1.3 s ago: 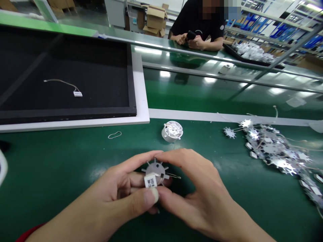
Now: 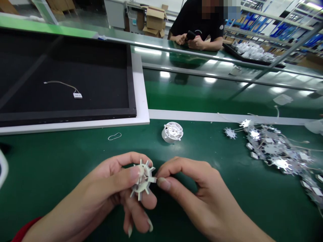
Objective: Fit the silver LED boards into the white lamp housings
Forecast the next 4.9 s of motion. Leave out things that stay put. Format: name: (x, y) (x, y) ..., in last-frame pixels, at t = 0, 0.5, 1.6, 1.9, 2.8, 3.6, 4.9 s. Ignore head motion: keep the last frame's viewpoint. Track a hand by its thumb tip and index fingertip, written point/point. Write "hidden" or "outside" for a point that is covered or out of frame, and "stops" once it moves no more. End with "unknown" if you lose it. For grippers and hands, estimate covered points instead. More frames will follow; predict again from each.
silver star-shaped LED board: (143, 179) (143, 178) (143, 181) (144, 177) (150, 191) (145, 184) (151, 133)
left hand: (146, 165)/(152, 171) (148, 170)/(150, 168) (148, 165)/(152, 173) (150, 170)/(148, 169) (167, 183)/(156, 184) (155, 176)/(153, 178) (143, 156)/(143, 159)
right hand: (157, 175)/(156, 189) (156, 173)/(160, 185) (169, 177)/(158, 196) (161, 179)/(160, 186) (157, 193)/(152, 220) (145, 214)/(151, 206) (162, 138)/(156, 144)

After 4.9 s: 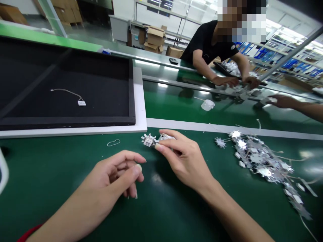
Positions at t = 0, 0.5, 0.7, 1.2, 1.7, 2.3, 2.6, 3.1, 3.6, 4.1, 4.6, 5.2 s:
silver star-shaped LED board: (149, 141) (133, 175) (155, 149) (158, 150) (156, 154) (171, 143) (167, 157) (143, 176) (140, 170) stops
round white lamp housing: (166, 139) (141, 187) (142, 179) (142, 186) (141, 189) (139, 178) (139, 173) stops
left hand: (141, 161)/(141, 165) (149, 188)/(154, 163) (148, 186)/(154, 164) (146, 199)/(153, 167) (137, 198)/(157, 179) (133, 184)/(149, 182) (139, 182)/(148, 156) (144, 186)/(148, 160) (144, 182)/(142, 159) (144, 182)/(142, 161) stops
right hand: (159, 145)/(152, 151) (137, 177)/(133, 192) (153, 156)/(153, 168) (160, 152)/(157, 169) (158, 157)/(157, 171) (172, 149)/(175, 162) (167, 161)/(175, 181) (144, 183)/(153, 202) (149, 168)/(151, 176) (149, 168)/(150, 176) (155, 168)/(150, 175) (163, 174)/(153, 172)

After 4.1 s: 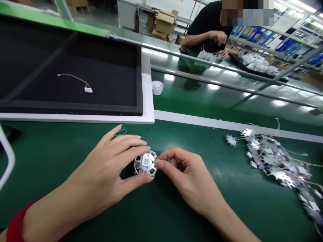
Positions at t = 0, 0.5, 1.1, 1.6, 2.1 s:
round white lamp housing: (146, 165) (146, 166) (147, 165) (147, 165) (145, 172)
left hand: (151, 174)/(149, 153) (152, 174)/(151, 155) (152, 173)/(150, 155) (150, 181)/(154, 163) (149, 180)/(150, 155)
right hand: (156, 160)/(157, 169) (163, 160)/(157, 167) (171, 168)/(159, 165) (171, 163)/(163, 174) (164, 180)/(157, 155)

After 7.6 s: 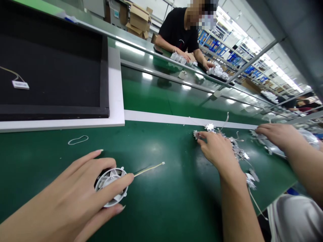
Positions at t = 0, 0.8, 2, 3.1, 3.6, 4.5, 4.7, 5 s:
silver star-shaped LED board: (197, 136) (150, 170) hidden (113, 202) hidden hidden hidden hidden
right hand: (200, 139)/(196, 138) (163, 155)/(162, 170) (144, 186)/(134, 191) (145, 184)/(138, 202) (130, 200)/(132, 183) (128, 206)/(128, 188) (141, 187)/(130, 185) (145, 182)/(135, 192)

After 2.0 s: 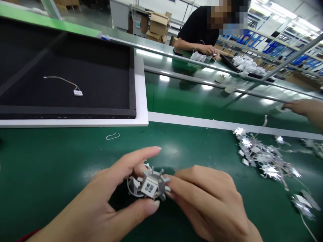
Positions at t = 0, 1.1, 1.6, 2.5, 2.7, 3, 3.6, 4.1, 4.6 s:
silver star-shaped LED board: (153, 184) (156, 187) (153, 184) (154, 187) (151, 182) (153, 186) (158, 189) (155, 184) (152, 183)
right hand: (172, 182)/(163, 186) (173, 180)/(168, 196) (162, 192)/(164, 177) (160, 196)/(160, 181) (169, 183)/(161, 179) (174, 179)/(165, 185) (166, 177)/(164, 196) (164, 177)/(162, 200) (166, 179)/(156, 194)

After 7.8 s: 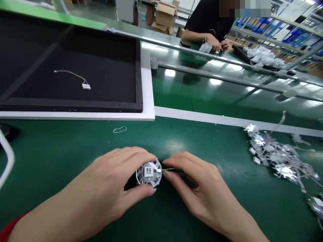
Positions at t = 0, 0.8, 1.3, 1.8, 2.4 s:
round white lamp housing: (149, 173) (150, 172) (151, 169) (152, 176) (150, 166)
silver star-shaped LED board: (150, 171) (150, 171) (151, 166) (153, 162) (147, 149)
left hand: (148, 179)/(156, 165) (155, 186)/(156, 165) (154, 182)/(160, 160) (159, 173)/(156, 156) (144, 157)/(145, 144)
right hand: (169, 169)/(160, 170) (181, 170)/(164, 173) (178, 167)/(164, 169) (174, 184)/(164, 158) (182, 172)/(174, 160)

